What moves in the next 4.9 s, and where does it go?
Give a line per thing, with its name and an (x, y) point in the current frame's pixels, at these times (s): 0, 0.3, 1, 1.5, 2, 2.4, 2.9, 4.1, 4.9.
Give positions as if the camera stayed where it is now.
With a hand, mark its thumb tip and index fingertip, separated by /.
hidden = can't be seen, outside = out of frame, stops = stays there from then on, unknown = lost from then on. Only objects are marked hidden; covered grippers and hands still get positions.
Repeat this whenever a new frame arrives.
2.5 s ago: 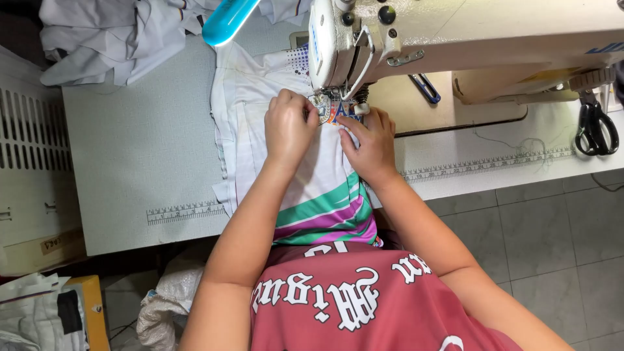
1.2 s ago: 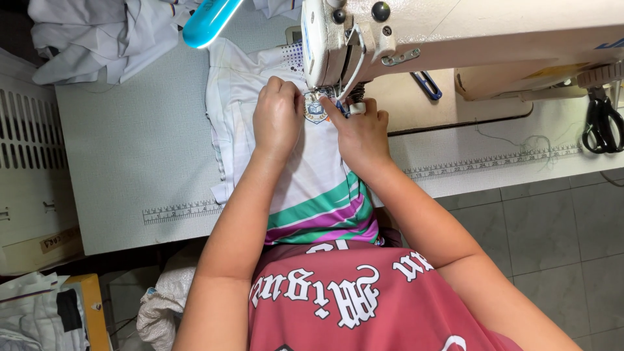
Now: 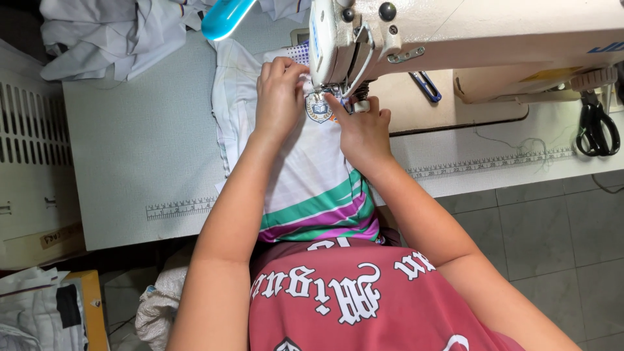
white printed jersey fabric with green and purple stripes: (308, 159) (308, 161) (307, 163) (308, 162) (307, 162) (306, 163) (292, 164) (295, 160) (297, 156)
left hand: (296, 87)/(308, 71) (308, 83)/(307, 81) (301, 84)/(298, 78) (301, 83)/(298, 78) (301, 81)/(299, 77) (291, 83)/(292, 62) (271, 122)/(259, 85) (279, 132)/(266, 97) (268, 140)/(263, 109)
right hand: (355, 125)/(328, 96) (353, 124)/(327, 97) (354, 126)/(325, 98) (355, 127)/(325, 97) (354, 126)/(325, 97) (353, 126)/(334, 99) (342, 198)/(349, 167) (348, 243)/(351, 205) (350, 246)/(354, 209)

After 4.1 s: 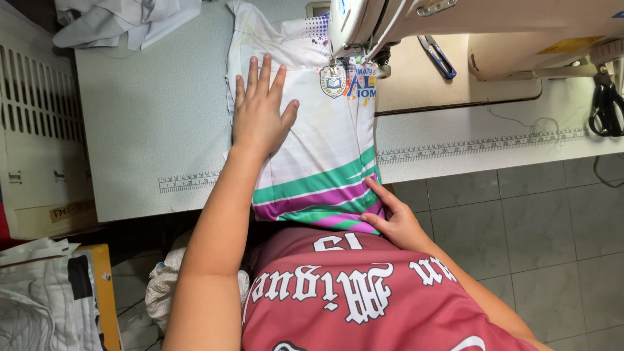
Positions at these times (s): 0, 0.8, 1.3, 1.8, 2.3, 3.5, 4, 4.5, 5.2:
white printed jersey fabric with green and purple stripes: (312, 132) (313, 129) (312, 123) (305, 108) (303, 99) (297, 103) stops
left hand: (296, 102)/(284, 66) (284, 111)/(280, 80) (282, 108)/(279, 74) (279, 91)/(275, 55) (279, 82)/(274, 46) (281, 87)/(264, 51) (278, 87)/(262, 52) (279, 87)/(265, 51) (278, 86)/(276, 64)
right hand: (363, 216)/(366, 178) (364, 221)/(369, 184) (368, 219)/(372, 185) (369, 202)/(371, 167) (367, 196)/(368, 161) (350, 116)/(351, 95) (357, 117)/(350, 89) (355, 114)/(359, 87) (368, 157)/(373, 132)

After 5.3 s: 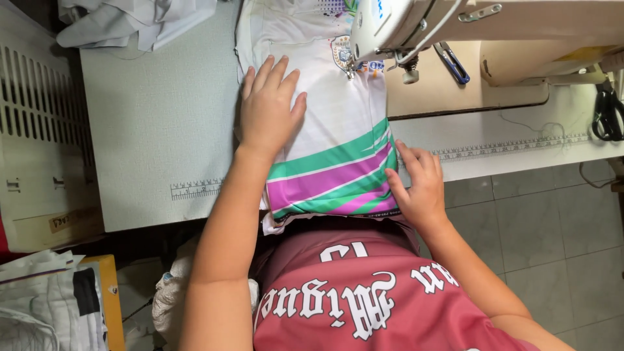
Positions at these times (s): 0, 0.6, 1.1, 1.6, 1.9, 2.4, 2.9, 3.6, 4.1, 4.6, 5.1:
white printed jersey fabric with green and purple stripes: (320, 109) (329, 104) (329, 102) (322, 92) (320, 79) (313, 55) (312, 38) (312, 29) (305, 23) (305, 47) (316, 38)
left hand: (303, 96)/(298, 73) (324, 136)/(311, 98) (330, 150)/(318, 112) (326, 142)/(315, 105) (324, 128)/(313, 91) (317, 99)/(305, 62) (311, 74)/(299, 36) (307, 52)/(295, 14) (333, 69)/(330, 34) (327, 1)/outside outside
right hand: (390, 170)/(398, 143) (388, 180)/(390, 156) (391, 185)/(393, 161) (390, 177)/(391, 156) (390, 160)/(391, 140) (384, 136)/(384, 111) (382, 116)/(381, 92) (382, 99)/(378, 76) (372, 119)/(371, 100) (450, 89)/(456, 65) (459, 97)/(457, 77)

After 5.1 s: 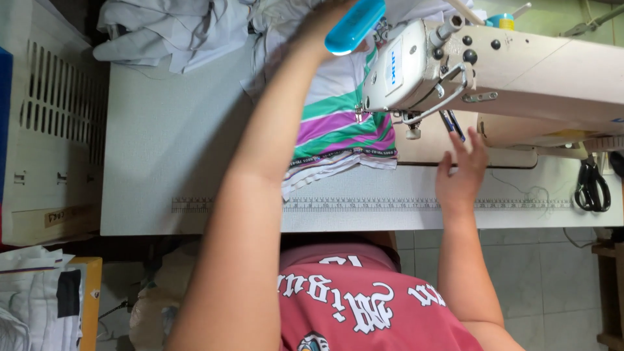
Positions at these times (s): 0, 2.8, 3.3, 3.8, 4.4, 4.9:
white printed jersey fabric with green and purple stripes: (327, 78) (328, 68) (328, 66) (336, 73) (324, 93) (306, 149)
left hand: (364, 50)/(369, 7) (354, 142)/(339, 87) (356, 141)/(338, 85) (323, 92)/(329, 68) (316, 115)/(317, 83) (341, 134)/(338, 122)

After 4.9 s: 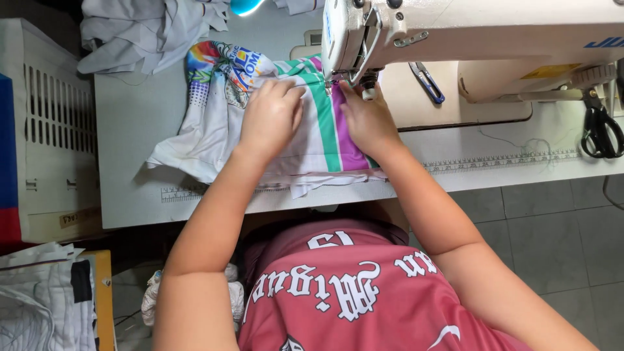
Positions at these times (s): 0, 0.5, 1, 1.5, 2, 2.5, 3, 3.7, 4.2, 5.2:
white printed jersey fabric with green and purple stripes: (273, 125) (274, 123) (269, 122) (267, 126) (267, 124) (268, 132) (268, 133) (270, 142) (275, 144) (270, 141)
left hand: (302, 105)/(299, 94) (262, 87)/(262, 65) (246, 100)/(223, 63) (245, 105)/(221, 69) (246, 105)/(223, 66) (246, 113)/(222, 77) (246, 116)/(218, 79) (327, 125)/(316, 92) (270, 127)/(240, 92) (188, 127)/(161, 104)
right hand: (346, 107)/(343, 87) (339, 114)/(339, 84) (337, 119)/(340, 87) (338, 121)/(340, 87) (338, 124)/(340, 89) (338, 129)/(338, 94) (339, 128)/(337, 94) (327, 132)/(334, 101) stops

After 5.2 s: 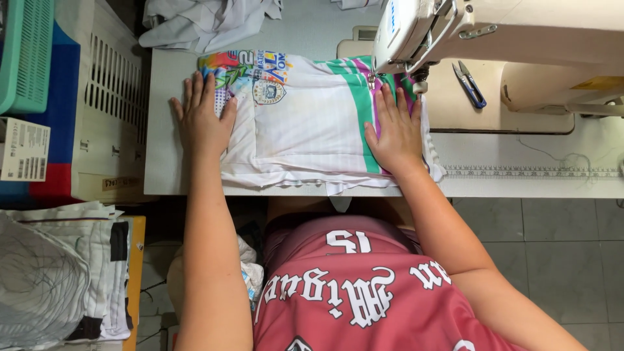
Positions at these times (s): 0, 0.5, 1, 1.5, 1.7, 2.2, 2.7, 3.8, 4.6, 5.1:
white printed jersey fabric with green and purple stripes: (310, 122) (309, 120) (309, 121) (309, 121) (309, 119) (309, 121) (308, 120) (311, 120) (310, 121) (309, 108)
right hand: (367, 123)/(377, 90) (367, 123)/(377, 91) (367, 122)/(378, 89) (367, 122)/(377, 89) (367, 122)/(377, 89) (367, 122)/(377, 90) (367, 122)/(377, 89) (380, 131)/(394, 99) (393, 134)/(398, 102) (392, 124)/(396, 93)

